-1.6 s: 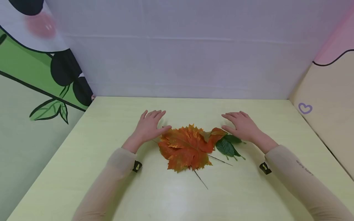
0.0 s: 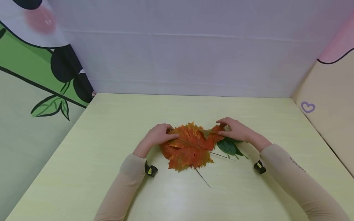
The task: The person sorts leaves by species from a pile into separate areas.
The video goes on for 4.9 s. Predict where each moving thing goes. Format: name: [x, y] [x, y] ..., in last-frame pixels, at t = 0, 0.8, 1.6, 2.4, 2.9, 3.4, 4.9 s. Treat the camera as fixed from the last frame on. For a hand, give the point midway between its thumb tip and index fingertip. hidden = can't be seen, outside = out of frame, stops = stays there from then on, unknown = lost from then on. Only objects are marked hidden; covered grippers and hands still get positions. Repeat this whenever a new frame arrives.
small orange leaf: [218, 130] [218, 129] [219, 130] [235, 120] [245, 119] [250, 118] [275, 108]
left hand: [171, 134] [172, 136] [172, 136] [174, 129] [172, 124] [168, 128] [167, 129]
right hand: [212, 127] [216, 126] [220, 129] [233, 121] [243, 120] [249, 119] [270, 110]

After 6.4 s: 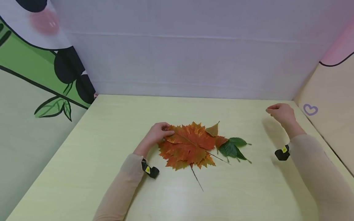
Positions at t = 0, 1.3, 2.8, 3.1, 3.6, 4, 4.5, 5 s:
small orange-brown leaf: [212, 130] [212, 131] [225, 119] [233, 116] [242, 114] [249, 113] [257, 113] [263, 112]
right hand: [260, 109] [206, 129] [222, 119] [230, 116] [239, 115] [246, 115] [256, 114] [262, 113]

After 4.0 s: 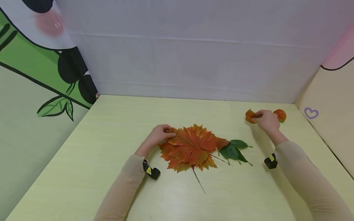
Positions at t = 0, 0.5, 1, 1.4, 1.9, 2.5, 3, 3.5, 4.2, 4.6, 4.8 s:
small orange-brown leaf: [251, 116] [258, 116] [264, 115] [268, 115] [270, 115] stops
right hand: [248, 118] [257, 117] [263, 116] [268, 116] [271, 116] [269, 116] [250, 119] [237, 129] [226, 142] [222, 144] [220, 143]

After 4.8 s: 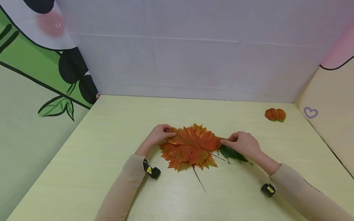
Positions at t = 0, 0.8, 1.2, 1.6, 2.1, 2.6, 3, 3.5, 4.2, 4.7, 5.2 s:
small orange leaf with green edge: [221, 142] [225, 135] [230, 124] [238, 118] [245, 116] [251, 114] [256, 113] [261, 114] [265, 114] stops
right hand: [220, 143] [222, 133] [228, 124] [237, 117] [242, 114] [248, 113] [254, 112] [260, 112] [264, 112] [266, 113] [247, 123]

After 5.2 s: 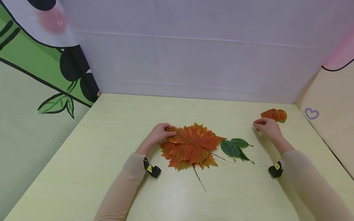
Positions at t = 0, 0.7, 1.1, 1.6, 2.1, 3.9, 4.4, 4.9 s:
light green leaf: [241, 142] [238, 142] [241, 140] [242, 138] [255, 135] [290, 132] stops
right hand: [248, 123] [238, 140] [238, 142] [241, 140] [253, 136] [289, 131] [265, 134] [242, 152]

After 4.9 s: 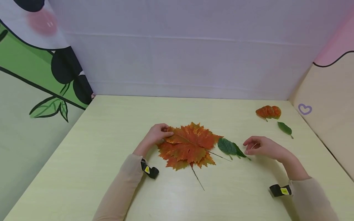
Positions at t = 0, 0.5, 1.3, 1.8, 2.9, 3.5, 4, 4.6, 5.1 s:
dark green leaf: [240, 152] [236, 146] [242, 130] [261, 126] [275, 126] stops
right hand: [239, 149] [234, 148] [241, 133] [259, 129] [274, 130] [261, 129] [236, 141] [226, 147] [225, 149]

